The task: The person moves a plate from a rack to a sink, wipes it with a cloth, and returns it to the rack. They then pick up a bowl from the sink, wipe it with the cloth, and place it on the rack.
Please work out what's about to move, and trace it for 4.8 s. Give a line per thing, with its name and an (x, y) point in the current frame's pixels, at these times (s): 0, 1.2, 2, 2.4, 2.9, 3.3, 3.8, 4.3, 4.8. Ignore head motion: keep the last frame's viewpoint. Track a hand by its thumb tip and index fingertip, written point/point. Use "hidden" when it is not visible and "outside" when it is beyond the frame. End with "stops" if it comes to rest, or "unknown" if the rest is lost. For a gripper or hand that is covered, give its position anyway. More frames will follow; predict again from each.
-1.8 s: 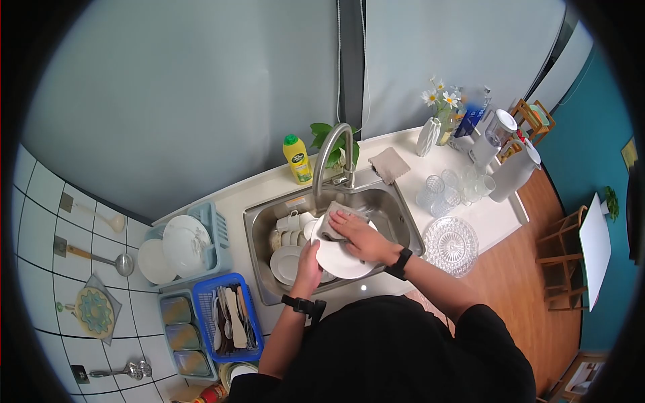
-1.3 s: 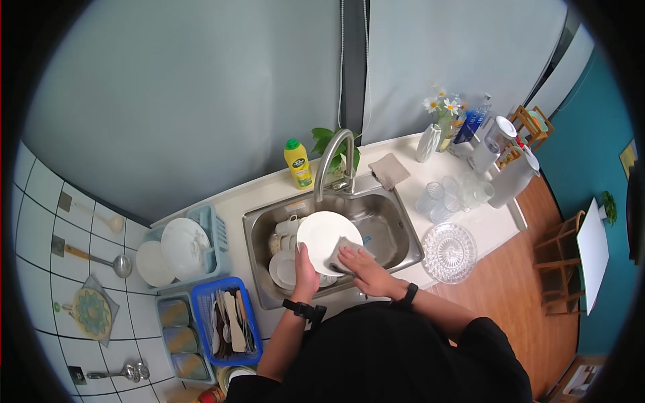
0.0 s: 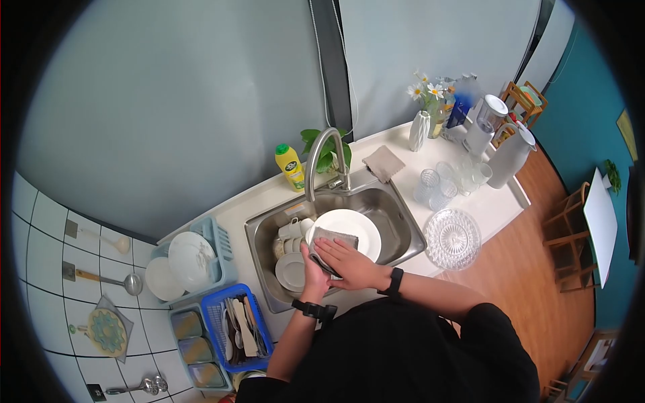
small white plate: (347, 240) (339, 256) (330, 242) (343, 252) (327, 236) (344, 254) (344, 261) (334, 241) (323, 223)
gray dishcloth: (333, 249) (340, 217) (354, 224) (336, 224) (361, 226) (360, 221) (332, 225) (355, 217) (345, 239)
left hand: (301, 243)/(324, 235) (307, 239)/(315, 239) (303, 231)/(313, 234) (321, 236)/(327, 240) (295, 239)/(305, 234) (321, 259)/(324, 248) (321, 249)/(327, 245) (313, 248)/(310, 236) (317, 237)/(308, 223)
right hand: (332, 281)/(317, 250) (351, 233)/(339, 211) (363, 235)/(356, 216) (335, 243)/(323, 223) (365, 233)/(360, 222) (363, 225)/(359, 224) (340, 237)/(330, 224) (360, 226)/(355, 212) (349, 259)/(343, 240)

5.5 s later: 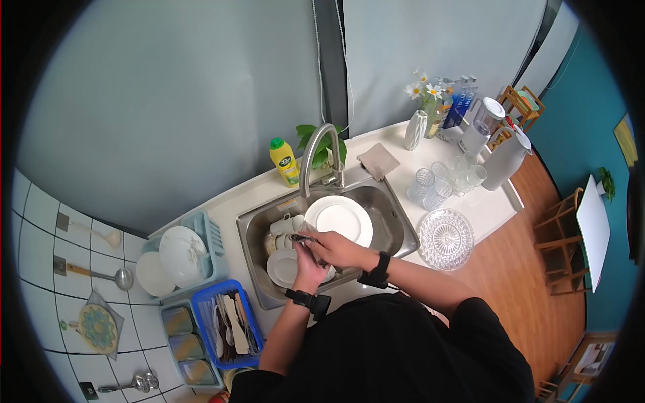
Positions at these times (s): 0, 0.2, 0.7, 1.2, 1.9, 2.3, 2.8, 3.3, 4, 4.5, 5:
small white plate: (338, 226) (338, 230) (341, 232) (335, 234) (344, 232) (350, 217) (353, 209) (347, 245) (242, 299) (140, 282) (141, 274)
gray dishcloth: (305, 242) (307, 221) (342, 230) (349, 227) (357, 223) (378, 227) (380, 141) (378, 158) stops
left hand: (292, 235)/(316, 229) (308, 232)/(325, 226) (307, 233)/(317, 224) (305, 235)/(313, 227) (330, 230)/(332, 222) (347, 224)/(346, 211) (342, 218)/(346, 204) (334, 260)/(350, 250) (217, 308)/(215, 301) (131, 290)/(129, 290) (134, 281)/(132, 283)
right hand: (310, 244)/(300, 236) (310, 223)/(303, 213) (346, 249)/(332, 235) (352, 245)/(345, 227) (365, 237)/(358, 223) (377, 217)/(371, 223) (373, 149)/(373, 135) (361, 223)/(356, 233) (270, 275)/(267, 274) (193, 248)/(194, 248) (176, 230)/(176, 225)

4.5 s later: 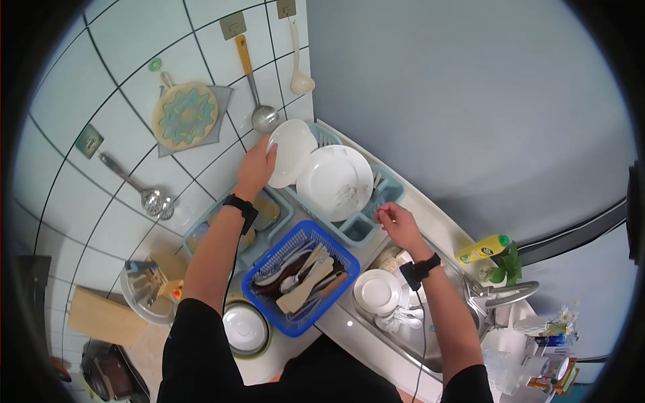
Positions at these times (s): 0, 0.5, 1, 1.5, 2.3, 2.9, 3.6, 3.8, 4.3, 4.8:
small white plate: (376, 292) (376, 292) (376, 292) (376, 292) (376, 292) (376, 292) (376, 292) (376, 292) (358, 291) (365, 307)
left hand: (275, 146)/(270, 142) (279, 139)/(274, 136) (278, 144)/(272, 142) (285, 147)/(280, 142) (293, 142)/(292, 129) (289, 143)/(285, 128) (392, 309)/(393, 305) (378, 297)/(375, 284) (383, 292)/(376, 268) (388, 284)/(380, 290)
right hand: (381, 212)/(379, 211) (368, 165)/(370, 161) (353, 162)/(359, 154) (353, 162)/(359, 154) (353, 162)/(359, 154) (356, 170)/(362, 156) (431, 340)/(430, 338) (426, 336)/(424, 334) (388, 306)/(391, 304) (411, 332)/(412, 330)

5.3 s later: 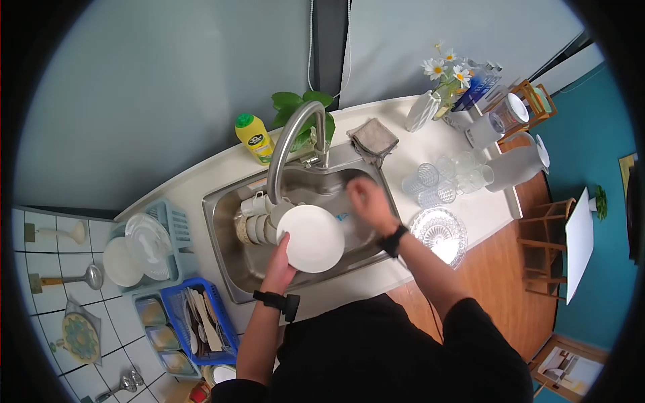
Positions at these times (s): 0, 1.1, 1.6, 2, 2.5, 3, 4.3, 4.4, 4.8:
small white plate: (310, 239) (324, 236) (333, 249) (314, 249) (312, 255) (289, 254) (294, 248) (293, 250) (304, 252)
gray dishcloth: (373, 138) (373, 122) (315, 248) (330, 233) (299, 248) (306, 276) (316, 237) (317, 248) (295, 238)
left hand: (287, 233)/(299, 231) (299, 231)/(310, 231) (292, 241)/(310, 233) (275, 249)/(293, 238) (271, 253)/(286, 241) (259, 260)/(265, 243) (265, 253)/(266, 237) (263, 254)/(265, 237) (265, 250)/(276, 242)
right hand: (350, 195)/(349, 189) (383, 131)/(382, 117) (331, 271)/(311, 248) (339, 256)/(329, 231) (303, 265)/(288, 243) (310, 294)/(297, 273) (322, 255)/(312, 233) (321, 269)/(310, 248) (299, 260)/(283, 239)

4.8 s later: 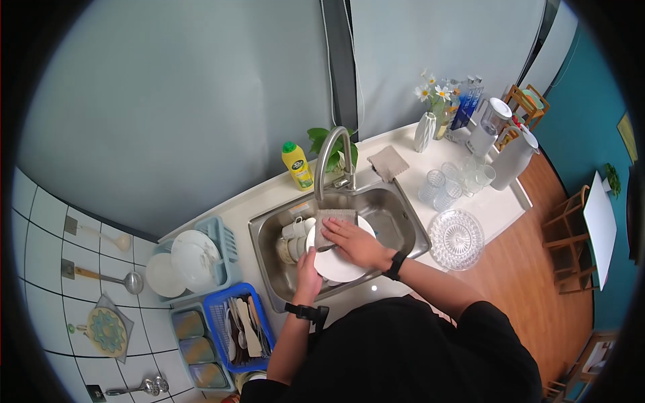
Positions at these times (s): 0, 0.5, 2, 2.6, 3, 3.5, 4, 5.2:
small white plate: (342, 249) (338, 248) (328, 238) (335, 254) (342, 263) (334, 256) (347, 264) (340, 242)
gray dishcloth: (335, 228) (335, 237) (338, 245) (366, 219) (321, 237) (353, 231) (347, 228) (359, 215)
left hand: (310, 247)/(318, 242) (310, 246)/(320, 239) (305, 241)/(319, 236) (302, 249)/(311, 244) (312, 249)/(321, 249) (306, 248)/(316, 247) (320, 249)/(328, 252) (311, 249)/(322, 243)
right hand: (339, 249)/(325, 231) (338, 259)/(325, 239) (347, 261)/(343, 245) (359, 223)/(351, 228) (325, 254)/(310, 242) (358, 245)/(354, 231) (352, 235)/(346, 225) (365, 226)/(357, 218)

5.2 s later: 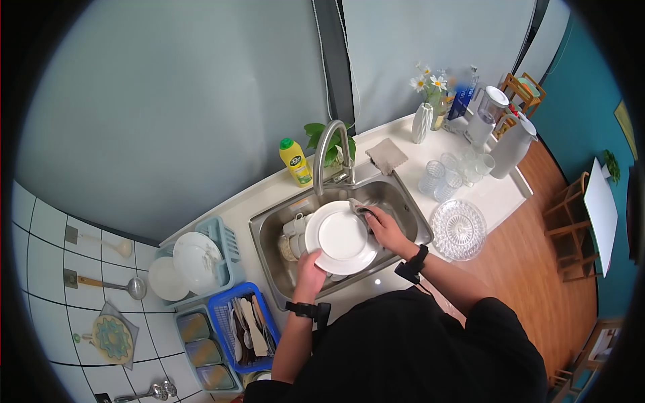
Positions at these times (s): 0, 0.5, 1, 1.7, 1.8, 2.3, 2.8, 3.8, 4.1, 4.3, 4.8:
small white plate: (342, 237) (357, 256) (354, 248) (345, 233) (348, 237) (339, 229) (333, 232) (351, 235) (353, 230) (364, 211) (354, 197)
gray dishcloth: (360, 209) (333, 220) (349, 213) (362, 207) (363, 208) (362, 205) (348, 224) (348, 230) (377, 222) (383, 210) (381, 148)
left hand: (312, 245)/(324, 239) (335, 243)/(342, 238) (331, 247)/(336, 238) (322, 240)/(327, 231) (324, 240)/(329, 231) (315, 230)/(325, 224) (308, 234)/(318, 228) (324, 233)/(334, 228) (343, 228)/(347, 226) (363, 223)/(362, 219) (355, 213)/(354, 200)
right hand: (366, 219)/(358, 212) (346, 233)/(332, 223) (360, 224)/(349, 214) (370, 216)/(362, 205) (370, 217)/(362, 206) (373, 221)/(363, 208) (357, 234)/(352, 221) (352, 246)/(344, 235) (386, 219)/(381, 213) (388, 202)/(383, 207) (384, 149)/(381, 136)

